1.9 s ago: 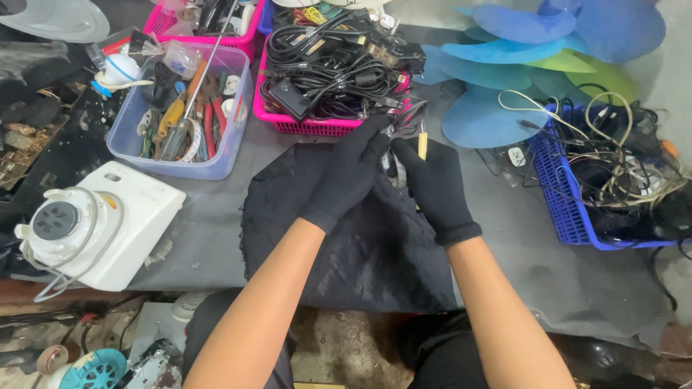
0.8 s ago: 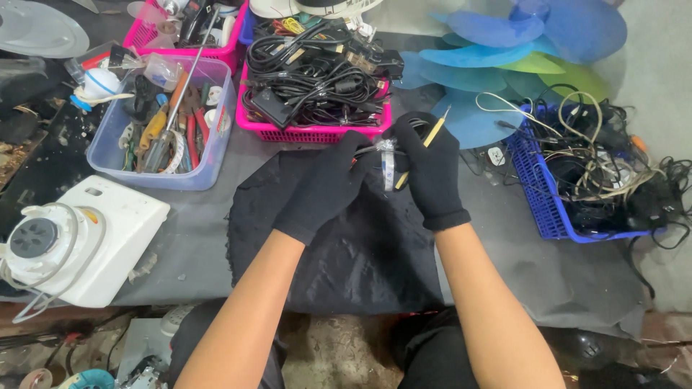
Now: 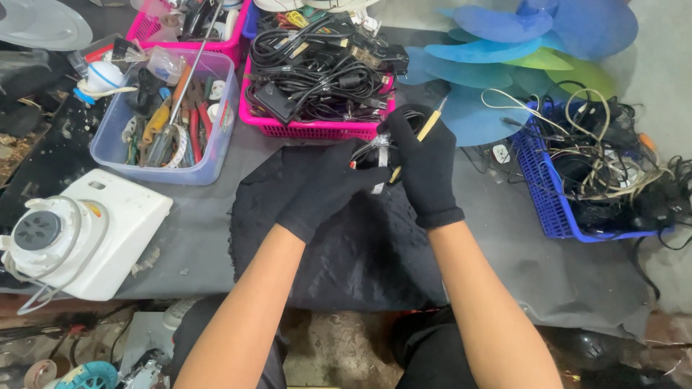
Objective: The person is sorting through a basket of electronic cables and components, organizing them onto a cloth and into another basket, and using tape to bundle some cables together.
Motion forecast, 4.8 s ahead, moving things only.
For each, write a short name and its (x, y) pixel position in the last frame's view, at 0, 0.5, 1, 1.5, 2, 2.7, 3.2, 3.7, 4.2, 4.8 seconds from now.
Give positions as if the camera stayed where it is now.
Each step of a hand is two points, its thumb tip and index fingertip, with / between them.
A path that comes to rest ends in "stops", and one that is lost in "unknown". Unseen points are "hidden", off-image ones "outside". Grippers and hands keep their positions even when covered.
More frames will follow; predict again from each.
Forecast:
small coiled black cable with RCA plugs: (383, 142) (379, 139) (386, 136) (377, 129) (362, 127) (365, 129) (366, 130) stops
roll of clear tape: (381, 173) (369, 182) (378, 185) (362, 181) (352, 178) (352, 179) (354, 174) (356, 171) (358, 178) (359, 172)
yellow utility knife: (422, 135) (419, 134) (426, 131) (431, 132) (422, 158) (411, 144) (386, 160) stops
left hand: (390, 168)/(382, 163) (385, 155)/(370, 161) (392, 152)/(380, 158) (372, 169)/(360, 143) (367, 164)/(355, 136) (362, 159)/(349, 144) (360, 155)/(347, 145) (356, 151)/(345, 146) (354, 147)/(346, 138) (358, 152)/(347, 145)
right hand: (388, 107)/(394, 120) (384, 114)/(391, 115) (396, 101)/(404, 111) (419, 107)/(404, 132) (414, 135)/(402, 129) (410, 147)/(399, 179) (380, 179)/(396, 183) (392, 191)/(400, 184) (400, 187)/(403, 175) (385, 190)/(399, 179)

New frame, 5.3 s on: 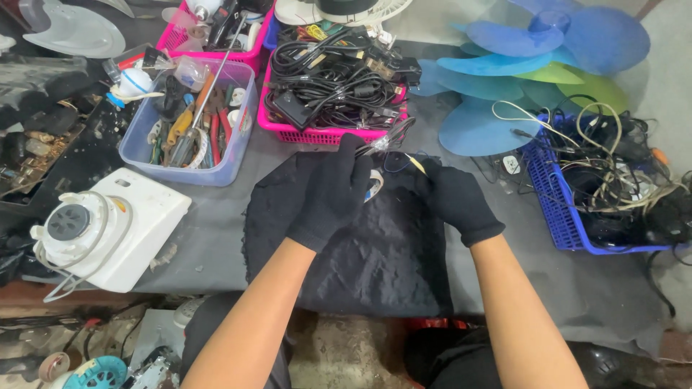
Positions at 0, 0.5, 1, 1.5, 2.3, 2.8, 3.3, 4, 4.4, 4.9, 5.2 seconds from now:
small coiled black cable with RCA plugs: (384, 142) (404, 139) (420, 148) (409, 142) (416, 154) (403, 154) (408, 156) (386, 156) (369, 156) (353, 115) (355, 114)
roll of clear tape: (372, 185) (391, 190) (408, 197) (449, 178) hidden hidden hidden (460, 180) stops
yellow utility knife: (417, 164) (468, 176) (484, 197) stops
left hand: (370, 157)/(363, 147) (406, 174)/(394, 153) (420, 180)/(411, 160) (403, 157)/(399, 149) (395, 165)/(397, 152) (397, 164)/(396, 154) (401, 169)/(399, 141) (390, 168)/(384, 151) (369, 161)/(366, 146) (322, 118)/(311, 96) (351, 144)/(346, 121)
right hand: (419, 182)/(423, 161) (459, 179)/(470, 177) (428, 192)/(426, 201) (466, 176)/(468, 193) (433, 131)/(433, 120) (413, 135)/(415, 126) (416, 134)/(419, 131) (391, 161)/(390, 152) (377, 160)/(371, 144) (364, 124)/(357, 112) (360, 122)/(352, 110)

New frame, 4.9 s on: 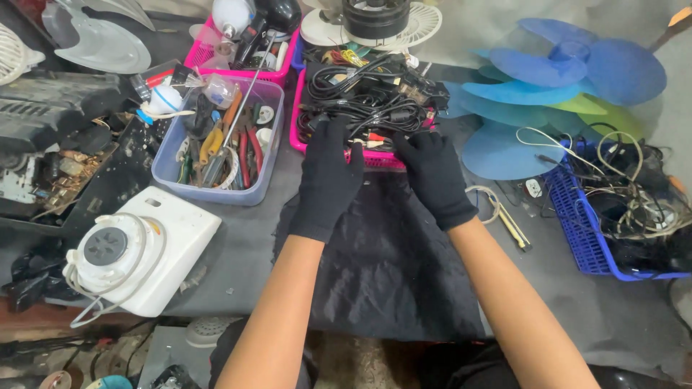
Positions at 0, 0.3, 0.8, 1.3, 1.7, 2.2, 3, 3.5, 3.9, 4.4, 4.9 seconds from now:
left hand: (359, 145)/(350, 124) (383, 170)/(379, 147) (380, 172)/(378, 154) (380, 180)/(379, 148) (378, 184)/(376, 149) (377, 176)/(373, 165) (446, 222)/(446, 184) (416, 195)/(419, 183) (424, 198)/(418, 181) (427, 197)/(420, 182) (432, 201)/(425, 190)
right hand: (399, 151)/(392, 139) (392, 148)/(385, 136) (398, 151)/(391, 141) (394, 179)/(397, 148) (380, 187)/(394, 143) (389, 188)/(397, 143) (557, 176)/(494, 129) (523, 172)/(456, 135) (513, 170)/(462, 136) (511, 168)/(463, 132) (485, 169)/(455, 136)

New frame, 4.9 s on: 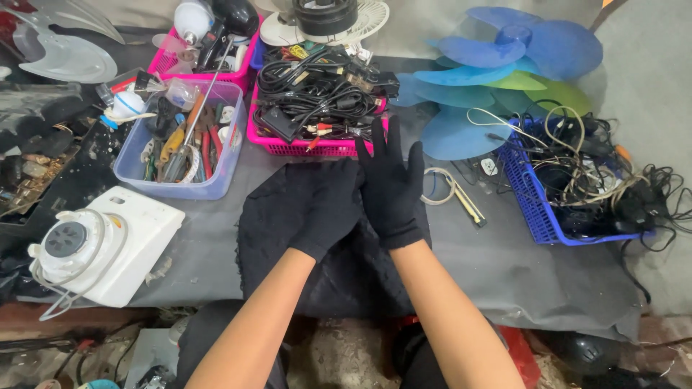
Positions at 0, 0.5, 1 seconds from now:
left hand: (375, 177)/(371, 169) (408, 228)/(393, 198) (401, 227)/(400, 212)
right hand: (422, 144)/(394, 115) (441, 131)/(419, 108) (450, 136)/(430, 114)

